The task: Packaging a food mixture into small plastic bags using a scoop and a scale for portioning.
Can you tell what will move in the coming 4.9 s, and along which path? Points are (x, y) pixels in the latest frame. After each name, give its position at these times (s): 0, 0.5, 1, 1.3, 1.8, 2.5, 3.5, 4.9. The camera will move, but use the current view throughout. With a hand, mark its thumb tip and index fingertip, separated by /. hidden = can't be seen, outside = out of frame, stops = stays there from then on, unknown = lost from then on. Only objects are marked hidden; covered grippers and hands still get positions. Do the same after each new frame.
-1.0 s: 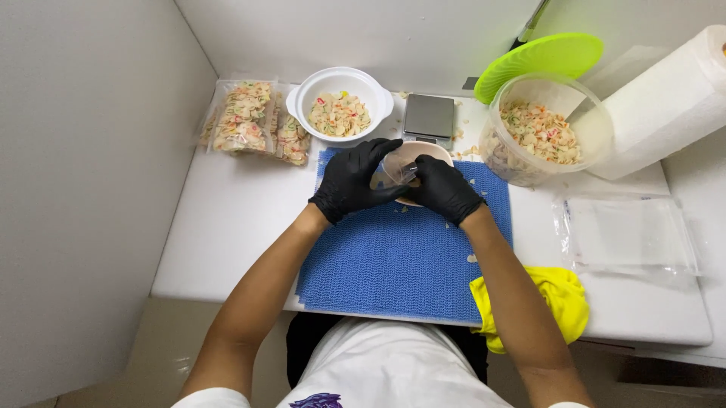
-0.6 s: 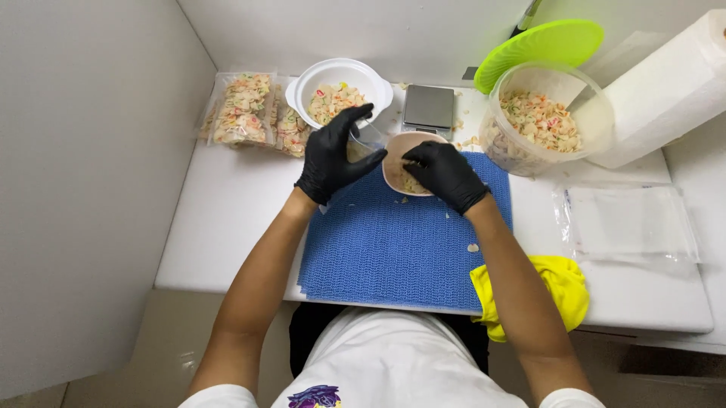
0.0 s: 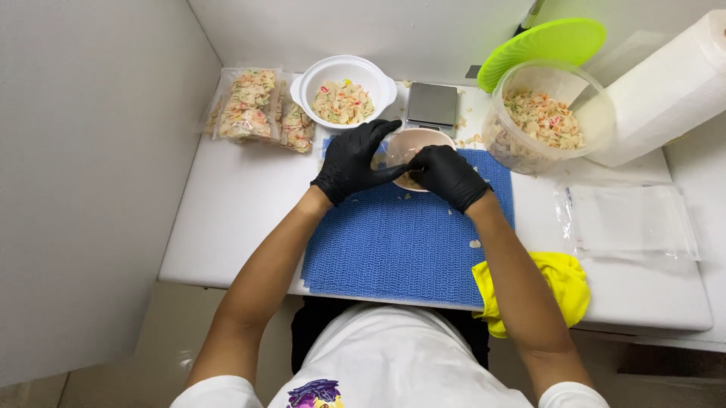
right hand: (406, 176)/(407, 169) (426, 145)/(426, 142) (404, 174)/(405, 162) (418, 159)/(416, 156) (411, 172)/(408, 158) (425, 136)/(422, 130) (420, 165)/(415, 151) (408, 171)/(406, 169)

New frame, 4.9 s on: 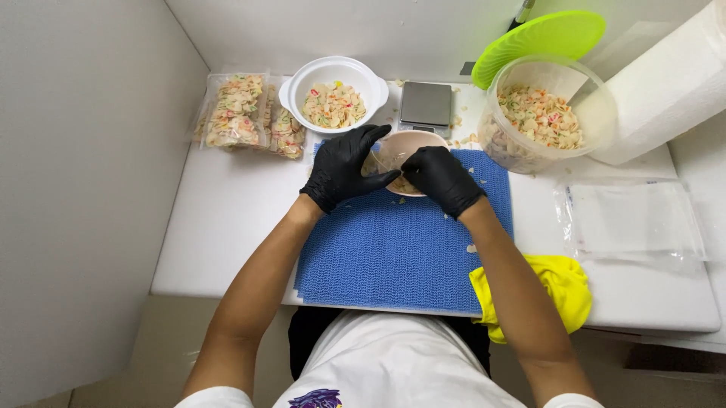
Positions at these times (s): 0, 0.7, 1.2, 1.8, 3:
right hand: (402, 174)/(400, 172) (403, 174)/(402, 170) (414, 133)/(414, 130) (412, 142)/(414, 133) (412, 175)/(409, 157)

